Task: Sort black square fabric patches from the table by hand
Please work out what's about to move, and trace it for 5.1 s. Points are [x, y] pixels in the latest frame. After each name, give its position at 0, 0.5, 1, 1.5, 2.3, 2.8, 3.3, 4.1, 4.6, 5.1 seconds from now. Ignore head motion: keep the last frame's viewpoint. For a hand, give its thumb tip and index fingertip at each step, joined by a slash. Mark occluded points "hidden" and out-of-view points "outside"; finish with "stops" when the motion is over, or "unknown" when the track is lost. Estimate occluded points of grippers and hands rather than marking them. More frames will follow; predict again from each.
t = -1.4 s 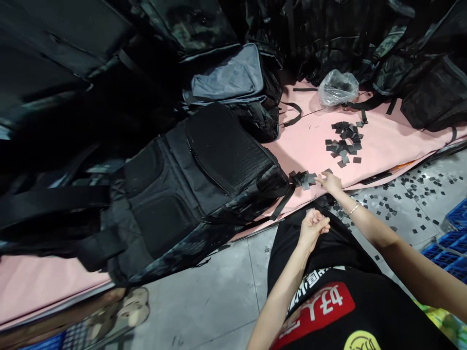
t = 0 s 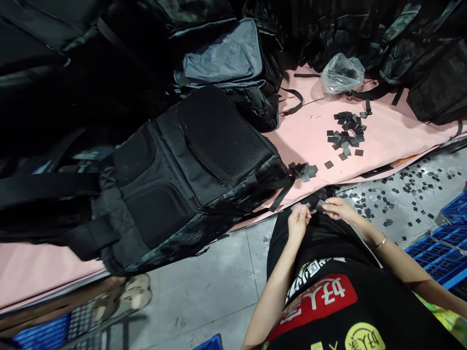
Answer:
black square fabric patch: [320, 205] [318, 170] hidden hidden hidden hidden hidden hidden hidden hidden
black square fabric patch: hidden hidden [299, 213] [284, 228] [270, 249] [303, 182] hidden hidden hidden hidden
black square fabric patch: hidden hidden hidden hidden hidden hidden hidden [300, 218] [301, 217] [301, 180]
left hand: [305, 207]/[308, 218] [256, 239]/[259, 247] [290, 224]/[294, 227] [258, 244]/[264, 253] [271, 252]/[277, 248] [244, 266]/[244, 262] [257, 257]/[257, 258] [264, 235]/[270, 238] [297, 222]/[300, 220] [303, 180]/[305, 179]
right hand: [323, 205]/[327, 212] [317, 168]/[319, 174] [301, 213]/[306, 218] [283, 228]/[295, 235] [268, 252]/[282, 252] [302, 183]/[308, 189] [314, 183]/[316, 183] [301, 216]/[301, 218] [299, 217]/[313, 223] [334, 202]/[332, 204]

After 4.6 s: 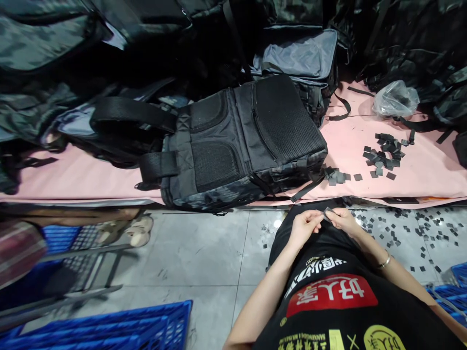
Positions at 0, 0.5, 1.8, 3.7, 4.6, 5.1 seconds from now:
black square fabric patch: [325, 214] [332, 182] hidden hidden hidden hidden
left hand: [323, 217]/[323, 216] [335, 182]/[335, 182] [339, 215]/[337, 217] [319, 205]/[317, 213] [334, 214]/[333, 218] [328, 209]/[327, 213]
right hand: [325, 213]/[334, 224] [358, 212]/[354, 214] [348, 207]/[353, 222] unknown

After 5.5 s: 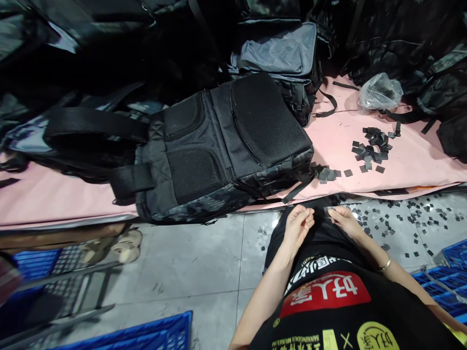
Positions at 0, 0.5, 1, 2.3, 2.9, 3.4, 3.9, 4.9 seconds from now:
black square fabric patch: [327, 210] [330, 185] hidden hidden hidden hidden hidden hidden
small stack of black fabric patches: hidden hidden hidden [365, 167] [368, 163] [337, 201] [338, 212] [337, 200]
left hand: [310, 211]/[306, 214] [319, 211]/[323, 213] [322, 210]/[322, 208] [314, 213]/[312, 210] [314, 214]/[312, 212] [326, 212]/[328, 210] unknown
right hand: [329, 210]/[334, 223] [331, 183]/[337, 196] [336, 181]/[339, 194] [370, 171]/[369, 168] [373, 167]/[368, 165] [344, 201]/[340, 201] [339, 208]/[339, 214] [335, 195]/[334, 196]

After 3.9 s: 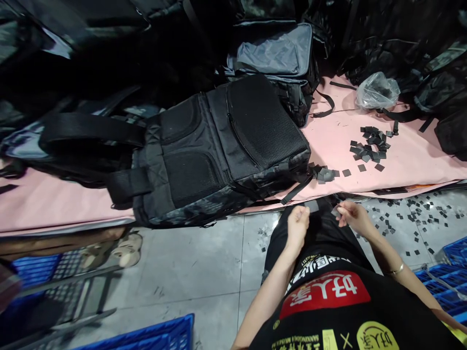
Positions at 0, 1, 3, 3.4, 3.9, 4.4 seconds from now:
small stack of black fabric patches: [336, 212] [335, 200] [348, 209] [338, 208] [345, 207] [334, 217]
right hand: [337, 208]/[338, 214] [333, 195]/[332, 196] [349, 207]/[348, 217] [341, 201]/[343, 217] [346, 205]/[344, 213] [334, 213]/[331, 224]

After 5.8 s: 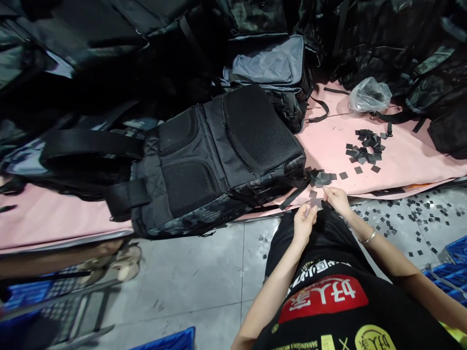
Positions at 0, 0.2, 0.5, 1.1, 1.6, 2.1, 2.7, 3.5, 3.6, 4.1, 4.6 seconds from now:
black square fabric patch: hidden hidden hidden hidden hidden hidden hidden hidden [373, 166] [316, 220] [315, 225]
left hand: [317, 206]/[312, 213] [312, 209]/[310, 214] [316, 213]/[315, 218] [320, 217]/[323, 216] [319, 216]/[321, 219] [306, 216]/[307, 222] [294, 217]/[294, 229] [304, 214]/[301, 224] [309, 214]/[308, 223] [311, 220]/[313, 219] [314, 229]/[313, 227]
right hand: [323, 185]/[324, 199] [314, 188]/[317, 199] [318, 181]/[323, 188] [330, 203]/[327, 207] [323, 201]/[325, 211] [319, 189]/[316, 187] [337, 164]/[338, 159] unknown

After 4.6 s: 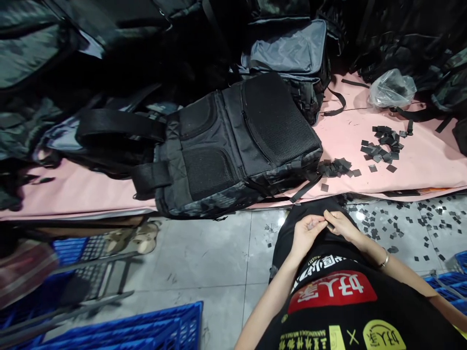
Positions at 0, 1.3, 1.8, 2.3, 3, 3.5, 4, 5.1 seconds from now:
black square fabric patch: [326, 220] hidden hidden [336, 234] [323, 242] stops

